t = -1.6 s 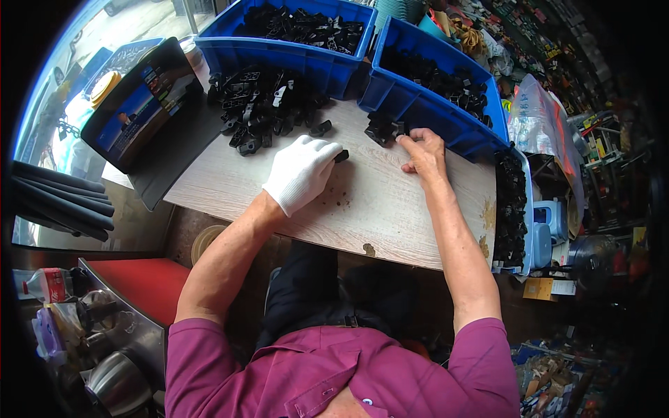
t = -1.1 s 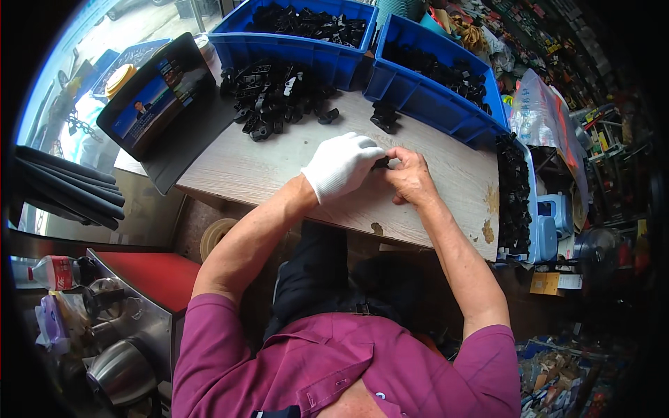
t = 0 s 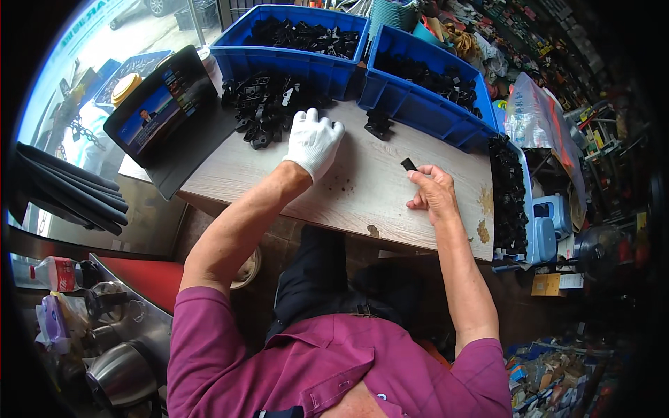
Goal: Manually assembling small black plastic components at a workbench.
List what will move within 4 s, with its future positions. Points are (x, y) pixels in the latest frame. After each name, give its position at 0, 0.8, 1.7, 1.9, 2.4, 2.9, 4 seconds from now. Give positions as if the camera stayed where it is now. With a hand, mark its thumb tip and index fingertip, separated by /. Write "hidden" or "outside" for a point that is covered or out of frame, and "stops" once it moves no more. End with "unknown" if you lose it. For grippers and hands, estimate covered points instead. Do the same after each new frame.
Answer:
black plastic clip body: (330, 123) (350, 156) (354, 140) (357, 145) (369, 140) (377, 153) (385, 168)
small black plastic clip piece: (377, 130) (377, 130) (373, 132) (377, 136) (375, 147) (381, 156) (386, 167)
left hand: (326, 137)/(332, 132) (337, 154)/(343, 146) (345, 141)/(342, 141) (351, 149)/(351, 142) (363, 144)/(368, 136) (370, 154)/(377, 145) (371, 168)/(385, 161)
right hand: (410, 171)/(415, 172) (412, 151)/(417, 150) (378, 140)/(386, 141) (383, 142)/(389, 147) (369, 155)/(371, 156) (375, 168)/(376, 159) (379, 175)/(377, 164)

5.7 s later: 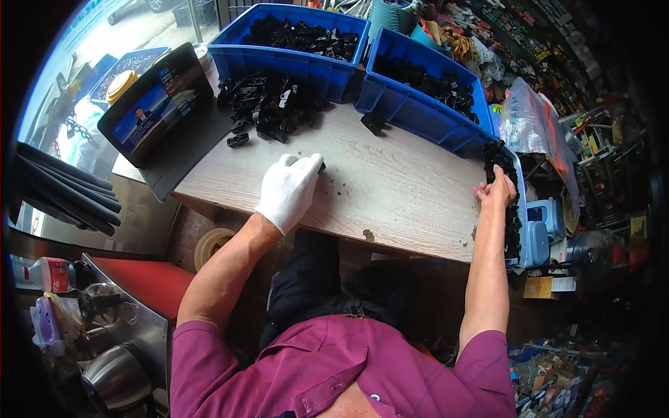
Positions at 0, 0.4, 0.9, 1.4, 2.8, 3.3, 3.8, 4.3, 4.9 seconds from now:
black plastic clip body: (321, 166) (342, 164) (332, 153) (353, 143) hidden hidden hidden hidden hidden
small black plastic clip piece: (372, 123) (372, 123) (371, 123) (358, 145) hidden hidden hidden hidden hidden
black plastic clip body: (237, 140) (237, 140) (237, 140) (237, 140) (278, 153) (326, 153) (326, 151) (336, 133) (364, 160)
small black plastic clip piece: hidden hidden hidden (372, 120) (372, 120) (372, 120) (366, 115) (342, 136) (366, 158)
left hand: (314, 173)/(316, 169) (331, 170)/(335, 161) (327, 159)/(328, 147) (348, 145)/(351, 138) (269, 160)/(275, 150) (317, 157)/(318, 156) (318, 156)/(318, 152) (332, 138)/(332, 127) (344, 174)/(356, 159)
right hand: (490, 161)/(491, 167) (398, 136)/(402, 139) (368, 129)/(372, 133) (355, 153)/(360, 156) (437, 167)/(438, 169) (428, 143)/(429, 144) (369, 122)/(375, 121) (350, 143)/(353, 147) (356, 170)/(354, 156)

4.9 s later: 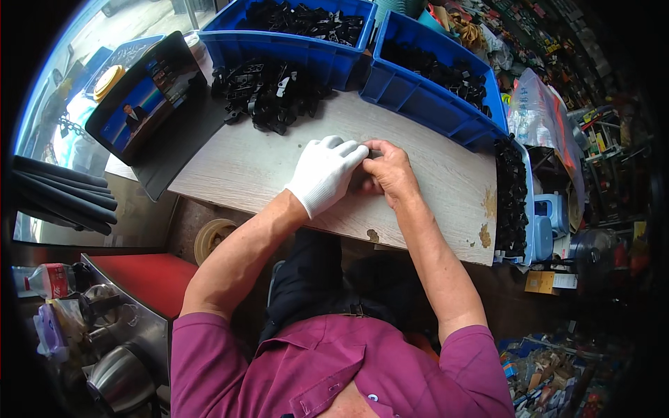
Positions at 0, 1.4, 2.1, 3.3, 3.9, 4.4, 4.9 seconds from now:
left hand: (350, 168)/(363, 152) (345, 159)/(349, 148) (345, 159)/(349, 149) (463, 115)/(474, 96) (449, 113)/(458, 99) (447, 112)/(454, 93) (444, 111)/(453, 93)
right hand: (362, 164)/(360, 148) (516, 167)/(513, 170) (473, 176)/(470, 176) (497, 146)/(483, 149) stops

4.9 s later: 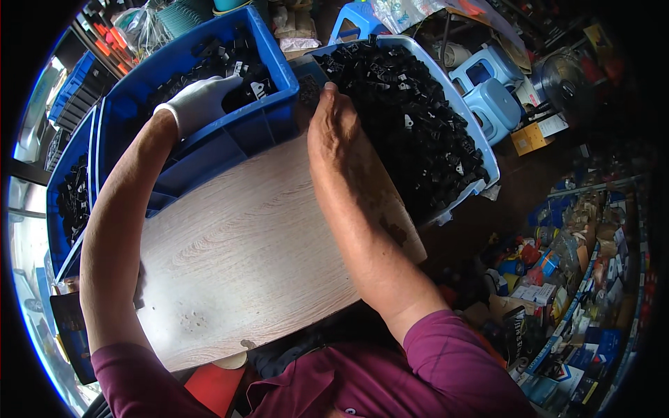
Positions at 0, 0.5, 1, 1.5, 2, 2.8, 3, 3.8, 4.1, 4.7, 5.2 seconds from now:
handful of black plastic clip pieces: hidden hidden hidden (238, 84) (217, 57) (182, 38) (214, 102) (261, 180) (244, 200) stops
left hand: (241, 112)/(241, 76) (238, 111)/(239, 76) (232, 107)/(241, 75) (230, 104)/(241, 70) (218, 75)/(221, 50) (194, 53)/(178, 21) (204, 94)/(195, 49) (256, 207)/(247, 160) (200, 196)/(202, 181) (148, 162)/(142, 136) (195, 145)/(195, 106)

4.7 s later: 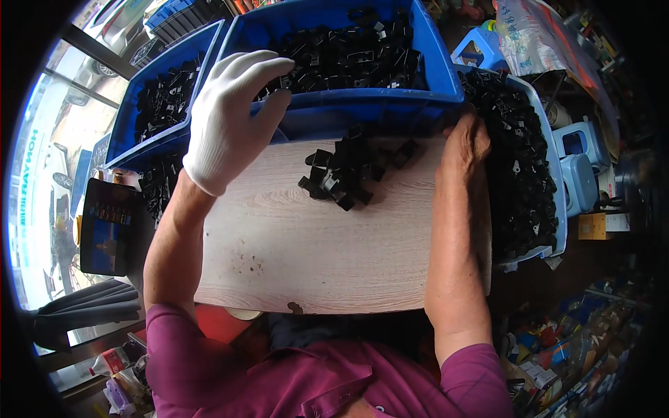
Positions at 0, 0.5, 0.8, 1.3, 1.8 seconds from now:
left hand: (285, 92)/(288, 64) (319, 99)/(330, 64) (320, 96)/(332, 65) (310, 95)/(324, 63) (305, 87)/(321, 64)

